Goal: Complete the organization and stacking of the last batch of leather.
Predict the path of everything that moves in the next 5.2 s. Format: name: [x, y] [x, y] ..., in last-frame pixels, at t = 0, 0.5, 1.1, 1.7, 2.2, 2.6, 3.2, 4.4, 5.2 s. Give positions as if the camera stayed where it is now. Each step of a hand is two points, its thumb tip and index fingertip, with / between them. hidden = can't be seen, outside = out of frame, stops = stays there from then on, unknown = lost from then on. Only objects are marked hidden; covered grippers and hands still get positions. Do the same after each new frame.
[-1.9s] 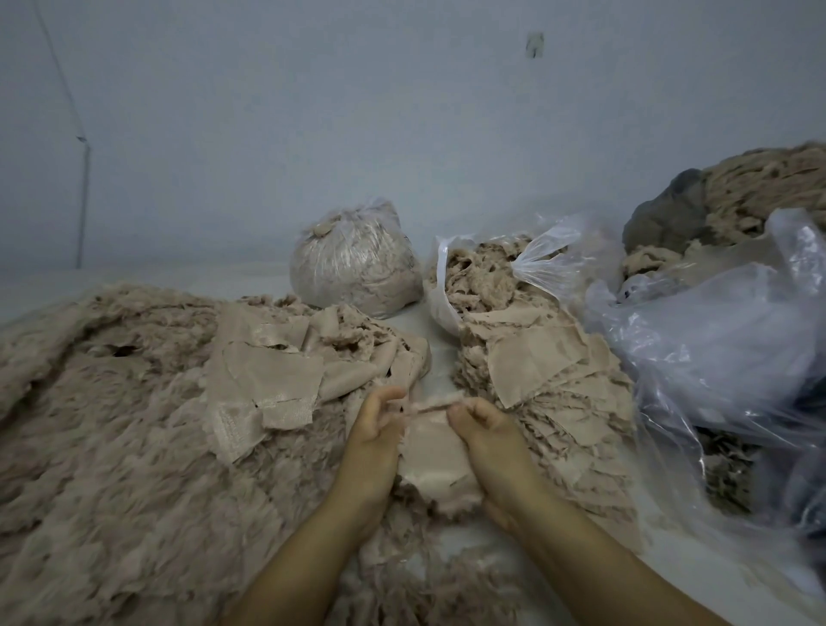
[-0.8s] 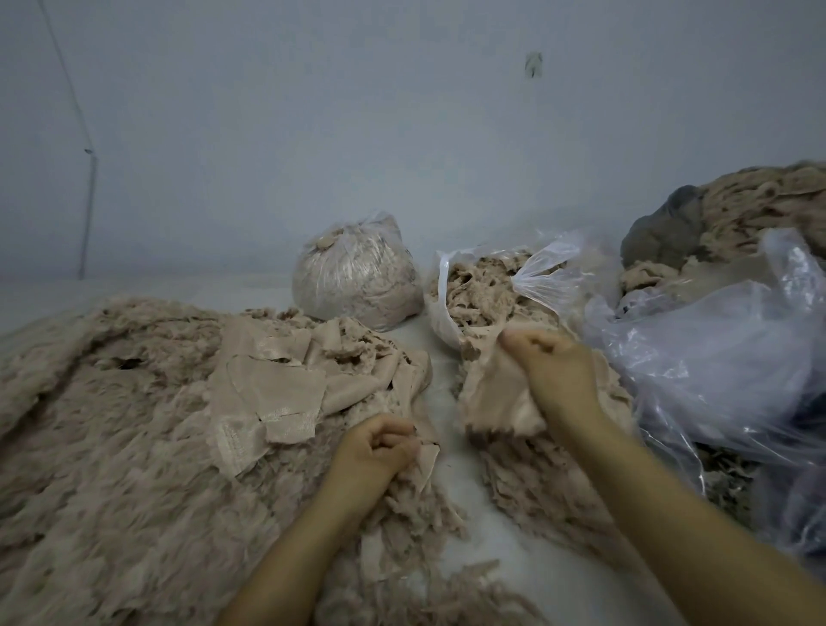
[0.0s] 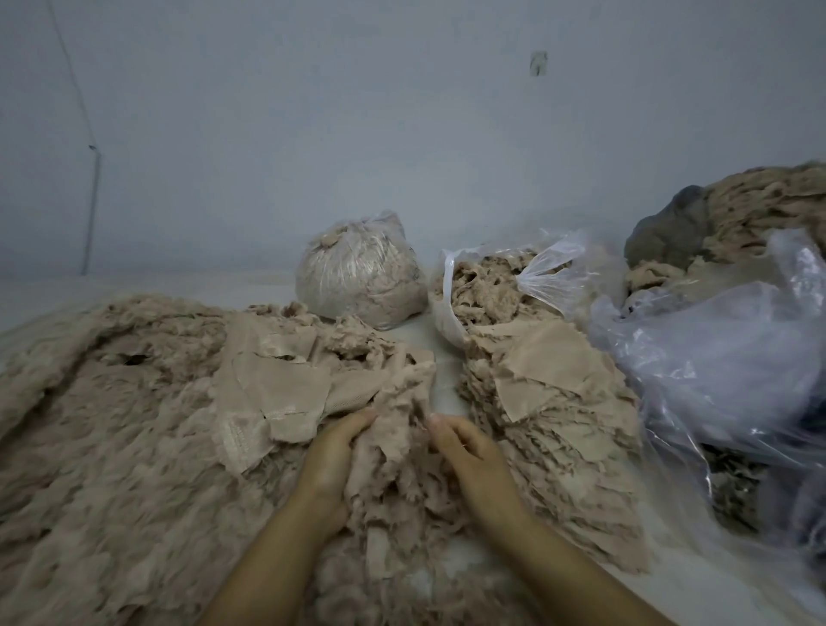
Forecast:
beige fur-backed leather scrap: [391, 445] [418, 457] [413, 446] [414, 451] [412, 450] [420, 449] [430, 455] [557, 346] [557, 346]
beige fur-backed leather scrap: hidden hidden hidden hidden hidden hidden hidden [448, 471] [427, 473]
left hand: [384, 415]/[412, 421] [408, 426]/[412, 411] [364, 394]/[378, 394] [407, 416]/[432, 434] [411, 430]/[405, 401] [416, 409]/[416, 413] [377, 404]/[375, 387] [478, 482]/[473, 491] [430, 416]/[441, 427]
right hand: [427, 422]/[412, 426] [441, 426]/[413, 424] [456, 410]/[461, 420] [445, 425]/[456, 416] [431, 428]/[422, 442] [431, 428]/[429, 424] [454, 406]/[443, 417] [423, 405]/[412, 438] [434, 447]/[440, 447]

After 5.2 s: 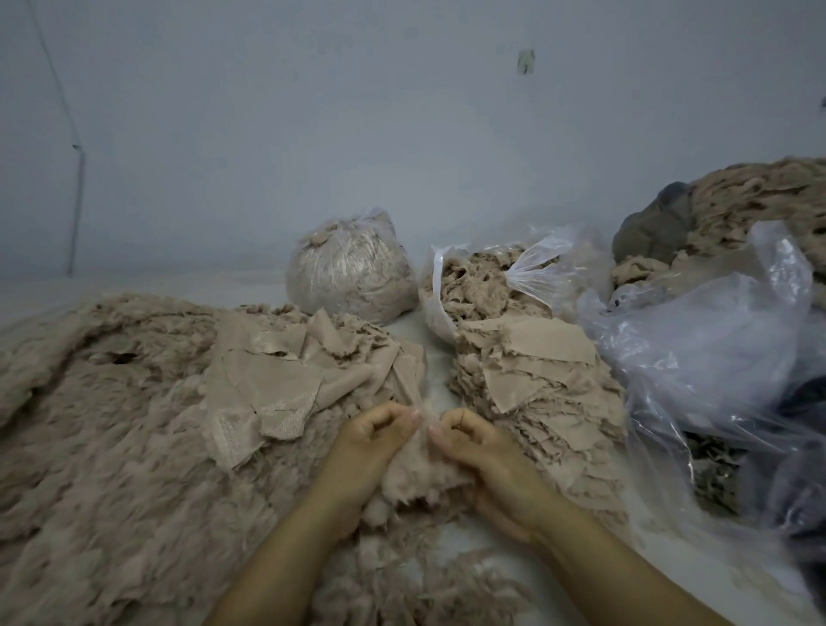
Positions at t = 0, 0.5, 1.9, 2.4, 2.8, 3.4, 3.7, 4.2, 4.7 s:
beige fur-backed leather scrap: [417, 467] [404, 450] [429, 474] [397, 458] [369, 437] [445, 448] [459, 438] [501, 363] [472, 348]
left hand: [419, 411]/[430, 422] [399, 397]/[407, 402] [438, 428]/[433, 432] [403, 390]/[410, 415] [324, 389]/[338, 396] [419, 408]/[411, 441] [427, 432]/[431, 443] [402, 401]/[409, 424] [399, 407]/[405, 425]
right hand: [423, 441]/[430, 441] [423, 416]/[399, 480] [422, 437]/[420, 422] [412, 422]/[393, 454] [414, 475]/[417, 484] [480, 394]/[475, 427] [495, 386]/[495, 426] [499, 300]/[492, 329] [490, 287]/[506, 326]

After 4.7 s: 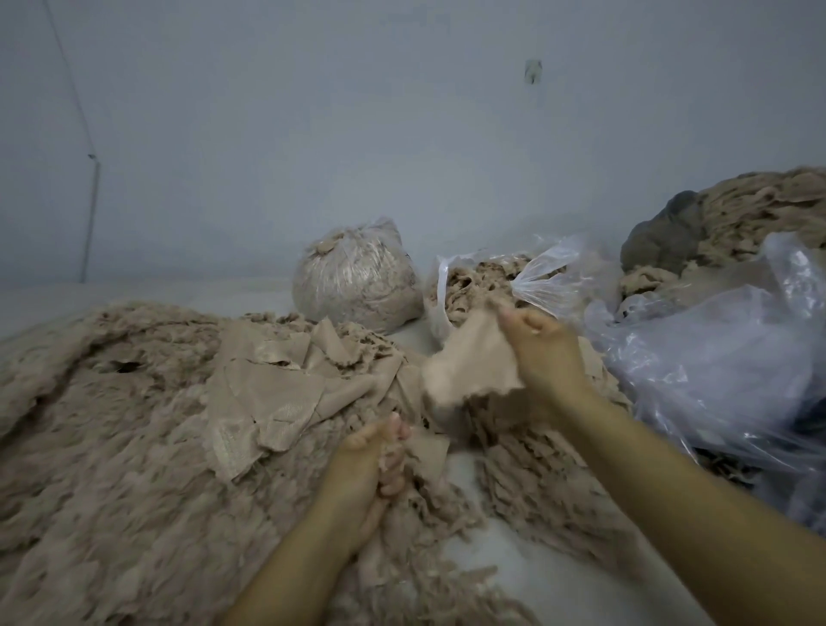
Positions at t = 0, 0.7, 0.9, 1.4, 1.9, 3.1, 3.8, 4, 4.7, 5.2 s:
beige fur-backed leather scrap: [475, 359] [525, 353] [525, 353] [525, 353] [525, 353] [525, 353] [525, 353] [525, 353] hidden hidden
beige fur-backed leather scrap: hidden [403, 463] [392, 477] [398, 479] [389, 487] [414, 495] [434, 441] [461, 441] [509, 349] [527, 355]
left hand: [401, 417]/[407, 435] [403, 417]/[403, 463] [403, 436]/[411, 444] [394, 434]/[393, 432] [375, 432]/[376, 426] [415, 422]/[427, 436] [428, 415]/[427, 423] [441, 453]/[433, 489] [399, 424]/[401, 459] [364, 412]/[385, 411]
right hand: [494, 298]/[509, 337] [423, 442]/[418, 448] [384, 497]/[381, 506] [400, 488]/[411, 500] [394, 490]/[421, 512] [408, 463]/[407, 474] [444, 434]/[459, 431] [473, 425]/[489, 410] [527, 299]/[529, 310] [407, 492]/[419, 487]

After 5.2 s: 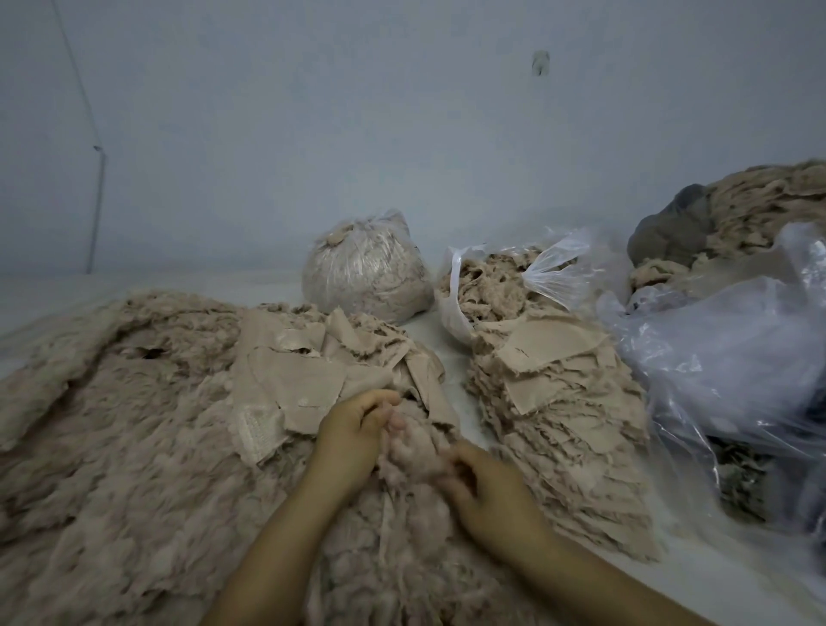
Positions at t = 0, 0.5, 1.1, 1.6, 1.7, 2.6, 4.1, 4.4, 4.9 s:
beige fur-backed leather scrap: [413, 452] [439, 435] [441, 466] [521, 414] [472, 446] [435, 455] [464, 456] [485, 462] [490, 421]
left hand: [383, 400]/[403, 399] [438, 453]/[452, 423] [408, 440]/[414, 441] [401, 452]/[405, 457] [416, 455]/[428, 435] [430, 403]/[405, 455] [476, 444]/[462, 423] [444, 408]/[436, 409] [410, 411]/[417, 428]
right hand: [426, 478]/[437, 473] [456, 443]/[456, 456] [454, 439]/[458, 433] [539, 367]/[543, 365] [502, 395]/[499, 394] [433, 467]/[442, 402] [474, 418]/[475, 436] [487, 410]/[486, 435] [527, 380]/[511, 389]

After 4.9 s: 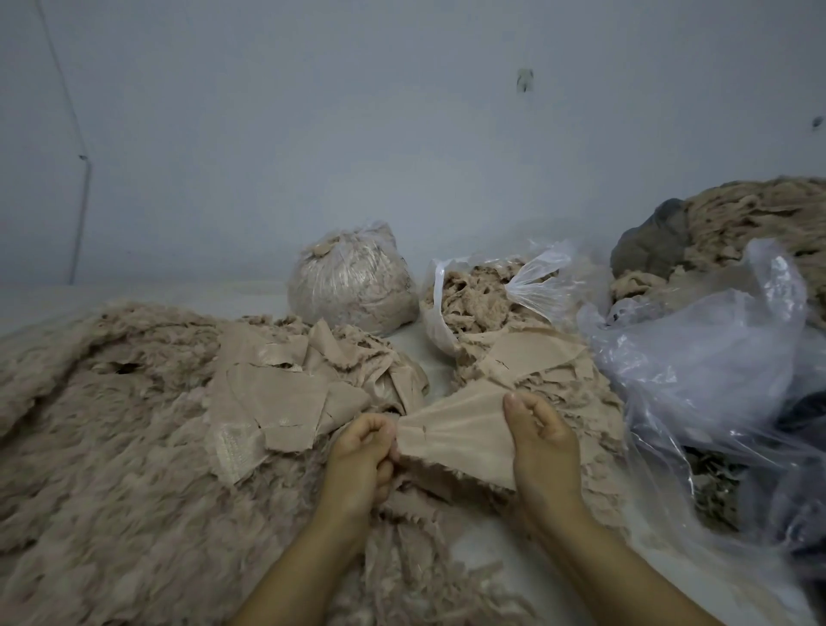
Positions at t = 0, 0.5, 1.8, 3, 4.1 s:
beige fur-backed leather scrap: [462, 434] [524, 354] stops
beige fur-backed leather scrap: hidden hidden [436, 477] [432, 509] [451, 485]
left hand: [390, 423]/[396, 440] [376, 411]/[378, 443] [435, 440]/[449, 469] [422, 498]/[432, 436] [372, 416]/[399, 431]
right hand: [505, 392]/[489, 401] [539, 317]/[557, 307] [438, 462]/[430, 463] [431, 472]/[437, 478] [479, 446]/[463, 459]

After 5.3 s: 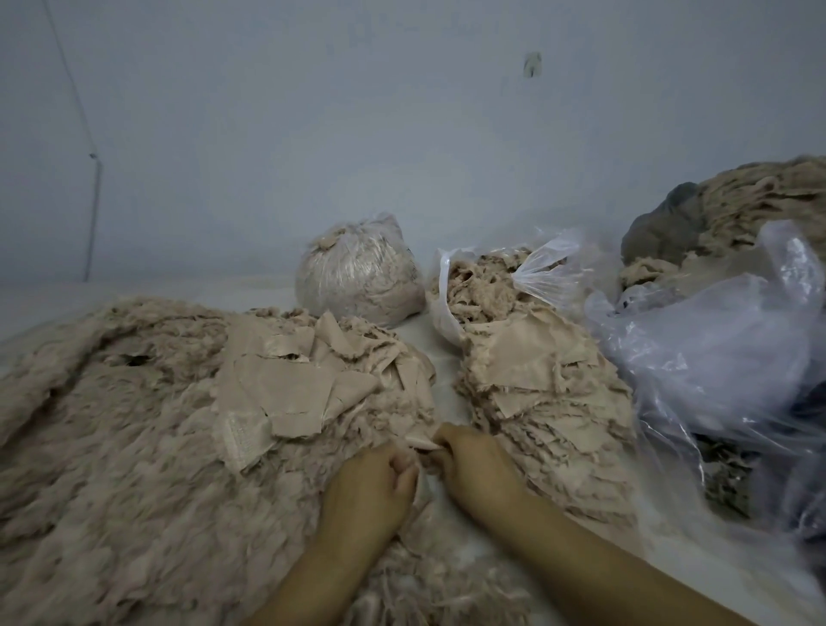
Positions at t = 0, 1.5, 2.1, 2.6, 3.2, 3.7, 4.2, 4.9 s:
beige fur-backed leather scrap: [418, 449] [468, 470] [501, 469] [443, 478] [533, 394] [565, 342] stops
small beige fur scrap: hidden hidden hidden hidden hidden [428, 487] [431, 479] [411, 452]
left hand: [415, 458]/[411, 469] [440, 476]/[469, 464] [457, 463]/[442, 425] [453, 439]/[454, 463] [534, 468]/[555, 483] [426, 472]/[417, 439] [416, 457]/[426, 460] [367, 446]/[381, 437]
right hand: [434, 438]/[433, 440] [467, 443]/[461, 458] [500, 404]/[471, 434] [507, 485]/[478, 532] [540, 358]/[540, 371] [443, 454]/[451, 440] [447, 446]/[450, 464] [438, 437]/[448, 457]

